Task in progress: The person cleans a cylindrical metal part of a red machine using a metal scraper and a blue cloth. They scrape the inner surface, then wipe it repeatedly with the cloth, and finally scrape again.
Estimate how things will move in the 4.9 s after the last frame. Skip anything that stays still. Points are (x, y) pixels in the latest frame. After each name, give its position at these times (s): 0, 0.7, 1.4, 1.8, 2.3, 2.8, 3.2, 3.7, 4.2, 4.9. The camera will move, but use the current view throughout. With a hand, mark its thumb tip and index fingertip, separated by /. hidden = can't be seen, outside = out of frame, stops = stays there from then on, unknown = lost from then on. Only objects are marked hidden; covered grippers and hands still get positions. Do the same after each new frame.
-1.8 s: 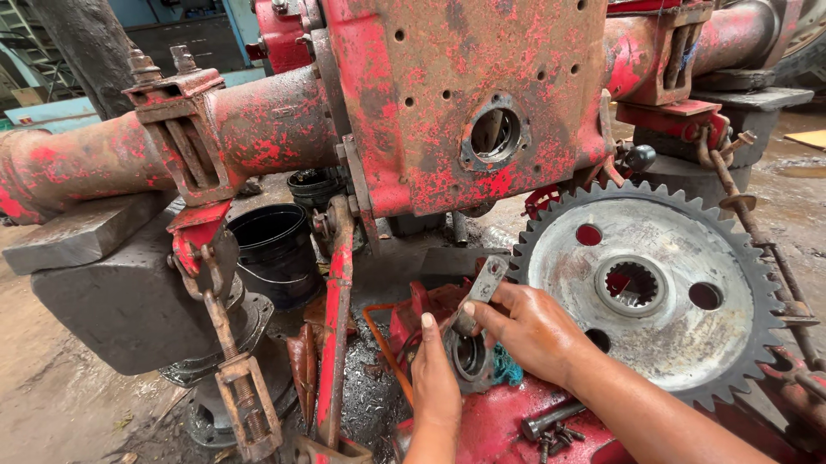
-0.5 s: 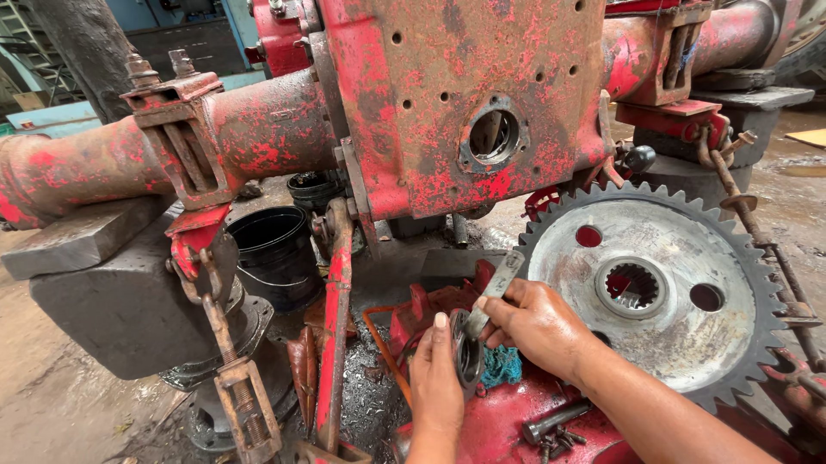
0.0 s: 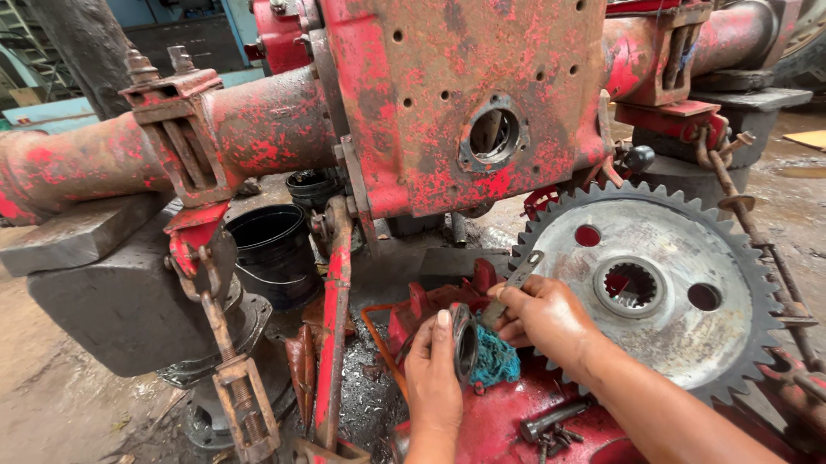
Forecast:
flat metal scraper: (511, 286) (496, 287) (486, 290) (476, 293) (471, 296) (488, 286) (494, 300) (476, 291) (467, 297) (463, 305)
flanged cylindrical metal part: (461, 345) (461, 345) (461, 347) (460, 348) (458, 351) (453, 343) (448, 349) (447, 364) (452, 360) (455, 365)
left hand: (441, 319)/(459, 317) (455, 319)/(457, 318) (451, 320)/(457, 317) (446, 317)/(455, 318) (442, 318)/(453, 320) (434, 320)/(446, 314) (404, 326)/(432, 319) (407, 324)/(446, 320) (430, 326)/(451, 326) (432, 327)/(450, 325)
right hand: (497, 290)/(490, 298) (482, 296)/(492, 314) (473, 299)/(491, 316) (468, 309)/(473, 314) (464, 309)/(473, 323) (483, 290)/(489, 298) (485, 304)/(469, 310) (463, 299)/(454, 303) (457, 308)/(466, 320) (457, 316)/(463, 323)

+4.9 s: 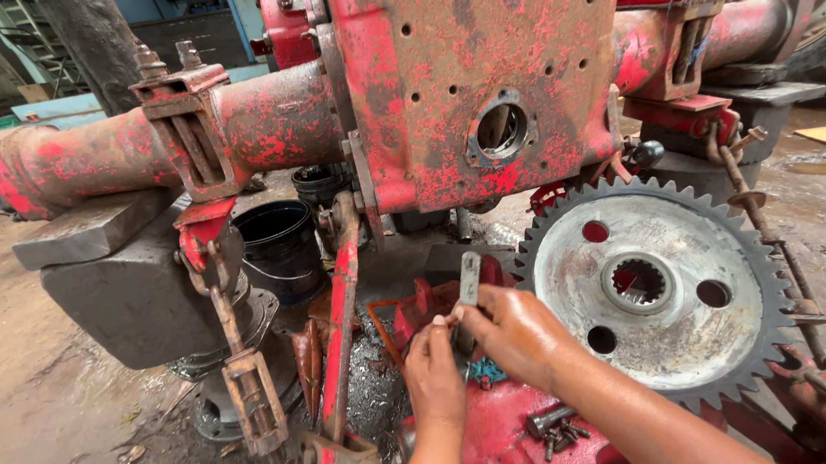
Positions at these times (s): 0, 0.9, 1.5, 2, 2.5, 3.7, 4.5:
flat metal scraper: (467, 299) (465, 299) (465, 299) (486, 290) (484, 290) (483, 286) (472, 288)
right hand: (461, 309)/(467, 317) (453, 313)/(456, 321) (456, 312)/(460, 321) (476, 296)/(470, 306) (472, 297)/(470, 309) (469, 295)/(466, 304) (461, 298)/(463, 310)

